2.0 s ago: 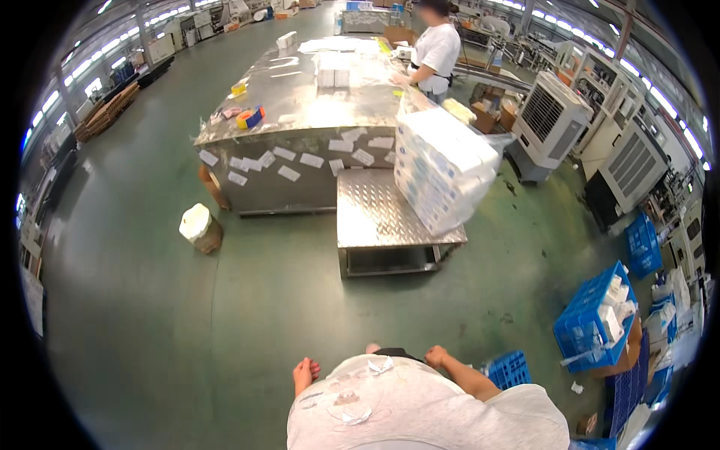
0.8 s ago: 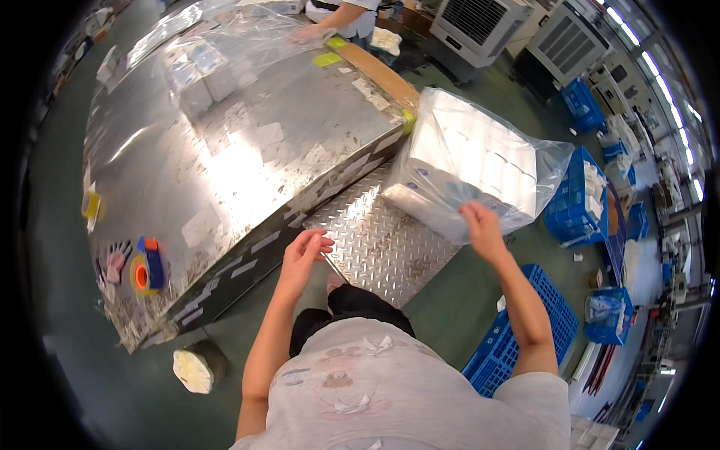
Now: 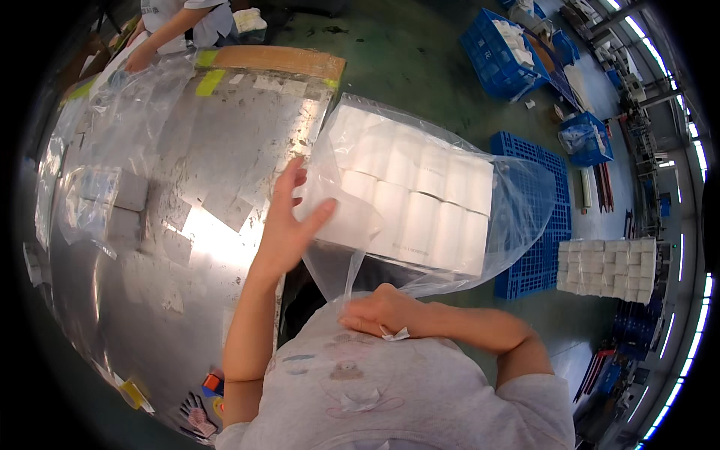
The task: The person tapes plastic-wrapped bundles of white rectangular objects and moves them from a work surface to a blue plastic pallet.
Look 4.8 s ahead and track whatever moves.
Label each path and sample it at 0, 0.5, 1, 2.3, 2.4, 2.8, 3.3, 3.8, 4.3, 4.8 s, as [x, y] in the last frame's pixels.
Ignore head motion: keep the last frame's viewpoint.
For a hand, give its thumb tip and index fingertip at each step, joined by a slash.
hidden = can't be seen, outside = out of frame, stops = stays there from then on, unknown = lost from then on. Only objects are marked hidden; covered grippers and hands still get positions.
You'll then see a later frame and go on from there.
plastic-wrapped bundle of white tissue packs: [405, 197] [382, 218] [387, 224] [400, 189] [382, 192] [363, 192] [394, 203] [399, 208] [397, 215] [407, 216]
left hand: [329, 205]/[302, 158] [289, 164]/[291, 153] [282, 152]/[290, 169] [241, 160]/[248, 174] [247, 160]/[253, 172] [257, 173]/[239, 162] [348, 202]/[340, 192] [353, 190]/[344, 186] [351, 192]/[352, 185] [399, 213]/[402, 178]
right hand: [345, 324]/[349, 321] [388, 293]/[389, 273] [499, 267]/[499, 266] [555, 167]/[555, 165] [500, 208]/[494, 177] [465, 223]/[462, 217] [463, 206]/[466, 206] [473, 197]/[476, 195] [474, 194]/[475, 182] [478, 184]/[490, 175]

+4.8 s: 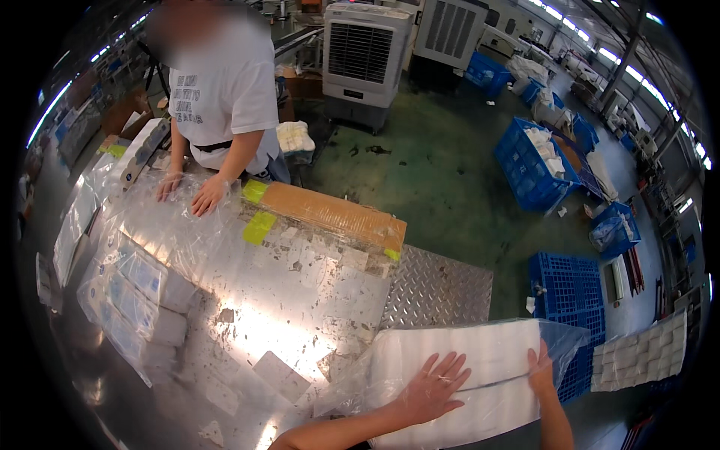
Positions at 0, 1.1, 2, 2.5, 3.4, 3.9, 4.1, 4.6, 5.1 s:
plastic-wrapped bundle of white tissue packs: [459, 380] [454, 382] [444, 381] [448, 385] [446, 379] [449, 371] [448, 370] [438, 383] [445, 376]
left hand: [461, 401]/[467, 369] [464, 397]/[469, 364] [374, 379]/[382, 359] [437, 432]/[446, 420] [452, 399]/[454, 374] [454, 402]/[455, 376] [455, 404]/[455, 376] [416, 382]/[397, 350] [412, 375]/[392, 348]
right hand: [530, 353]/[541, 340] [483, 389]/[474, 374] [465, 393]/[460, 375] [465, 392]/[460, 375] [487, 371]/[493, 351] [529, 351]/[543, 338] [536, 347]/[537, 341] unknown

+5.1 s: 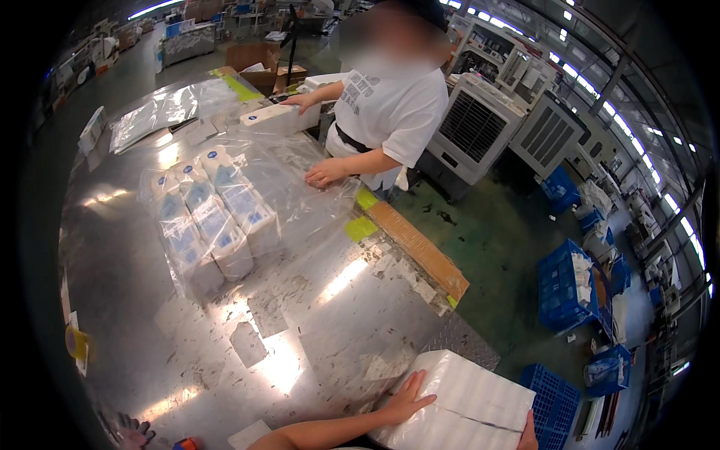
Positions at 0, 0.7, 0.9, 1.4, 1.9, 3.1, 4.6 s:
plastic-wrapped bundle of white tissue packs: [459, 405] [469, 389] [448, 409] stops
blue and orange tape dispenser: [186, 444] [186, 444] [186, 444] [186, 444] [186, 444] outside [286, 429]
left hand: [433, 396]/[421, 372] [447, 391]/[434, 360] [461, 422]/[471, 388] [434, 425]/[443, 397] [270, 410]/[251, 387] outside [256, 411]/[264, 411]

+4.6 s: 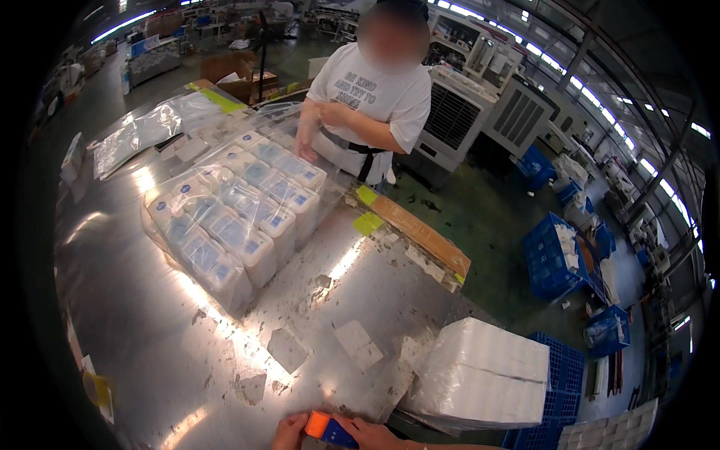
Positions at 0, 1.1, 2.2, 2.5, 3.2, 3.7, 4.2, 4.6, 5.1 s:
blue and orange tape dispenser: [330, 429] [327, 428] [363, 432] [362, 429] [357, 421] [364, 414] [368, 414] stops
left hand: [303, 416]/[310, 414] [293, 409]/[298, 407] [277, 385]/[280, 387] [277, 383]/[279, 385] [277, 380]/[281, 382] [287, 357]/[288, 357] [290, 357]/[289, 357] unknown
right hand: [347, 447]/[337, 415] outside/[332, 419] outside/[371, 428] outside/[369, 424] [373, 447]/[365, 416] [375, 438]/[374, 408] [380, 436]/[379, 412] stops

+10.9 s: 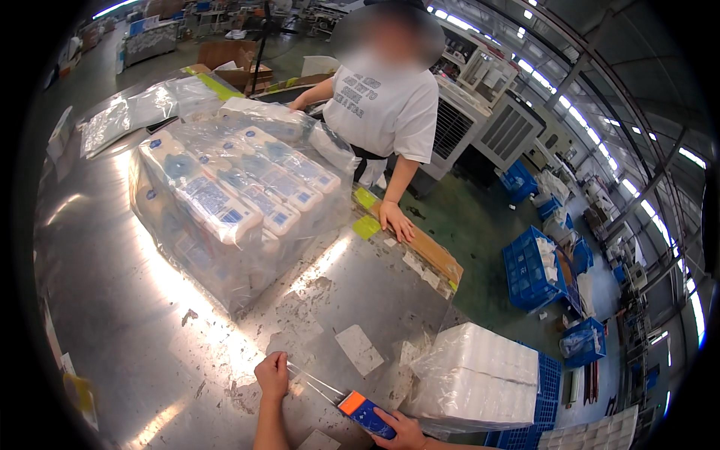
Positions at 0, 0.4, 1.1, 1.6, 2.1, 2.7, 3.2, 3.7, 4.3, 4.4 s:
blue and orange tape dispenser: [366, 414] [365, 415] [365, 416] [363, 414] [390, 426] [439, 442] hidden hidden hidden hidden
left hand: [284, 355]/[283, 356] [283, 356]/[283, 356] [283, 357]/[283, 358] [282, 356]/[281, 357] [315, 352]/[315, 353] [439, 400]/[440, 399] [473, 412]/[476, 407] [469, 408]/[469, 404] stops
right hand: [372, 435]/[376, 412] [372, 435]/[376, 411] [373, 438]/[375, 410] [371, 436]/[373, 410] outside/[402, 421] outside/[441, 441] unknown

